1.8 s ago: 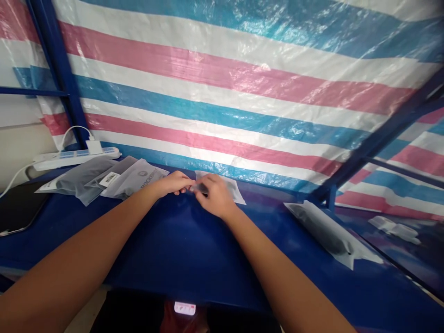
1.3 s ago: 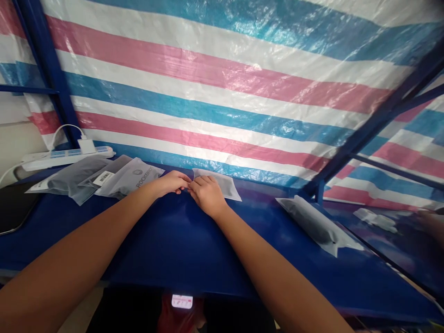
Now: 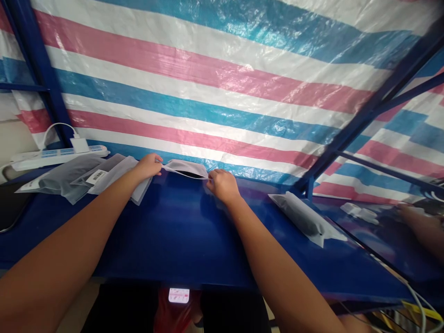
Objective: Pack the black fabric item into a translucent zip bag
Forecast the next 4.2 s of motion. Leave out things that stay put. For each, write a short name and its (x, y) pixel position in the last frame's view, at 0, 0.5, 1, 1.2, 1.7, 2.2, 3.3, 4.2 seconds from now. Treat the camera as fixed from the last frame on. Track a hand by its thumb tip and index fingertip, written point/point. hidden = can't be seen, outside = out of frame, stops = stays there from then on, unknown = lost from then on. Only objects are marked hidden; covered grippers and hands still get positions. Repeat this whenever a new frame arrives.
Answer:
translucent zip bag: (186, 169) (190, 171) (192, 172) (197, 174) (187, 179) (189, 181) (196, 179) (179, 186)
black fabric item: (186, 173) (187, 174) (188, 178) (191, 180) (188, 181) (187, 184) (193, 184) hidden
left hand: (166, 165)/(163, 162) (182, 176)/(181, 171) (182, 173)/(181, 174) (186, 176)/(185, 177) (175, 166)/(175, 166) (184, 173)/(181, 181) (189, 166)/(183, 177) (194, 180)/(188, 174)
right hand: (211, 180)/(211, 180) (212, 180)/(211, 179) (196, 184)/(195, 185) (194, 186)/(192, 186) (200, 176)/(201, 179) (198, 173)/(201, 180) (194, 171)/(191, 169) unknown

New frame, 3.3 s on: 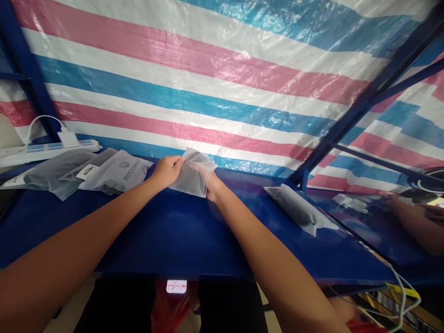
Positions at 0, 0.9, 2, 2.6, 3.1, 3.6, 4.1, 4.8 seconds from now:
translucent zip bag: (191, 173) (175, 180) (193, 167) (198, 168) (201, 170) (192, 172) (186, 170) (185, 174)
black fabric item: (189, 178) hidden (205, 187) (201, 180) (203, 173) (190, 171) (182, 169) (188, 178)
left hand: (185, 160)/(179, 170) (190, 174)/(184, 167) (188, 173)/(193, 171) (190, 182)/(184, 188) (194, 184)/(188, 192) (173, 170)/(170, 172) (166, 167)/(165, 165) (194, 162)/(200, 153)

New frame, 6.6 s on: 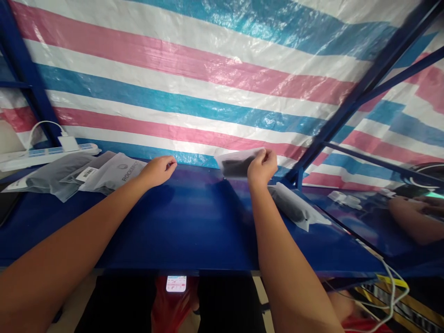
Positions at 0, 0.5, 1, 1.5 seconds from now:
translucent zip bag: (240, 164) (236, 190) (240, 189) (266, 199)
black fabric item: (238, 167) (244, 175) (253, 186) (265, 202)
left hand: (177, 165)/(176, 168) (177, 168)/(177, 172) (167, 160)/(167, 162) (159, 170)/(150, 164)
right hand: (264, 151)/(258, 153) (227, 163)/(230, 165) (224, 179)/(227, 185) (223, 181)/(221, 188)

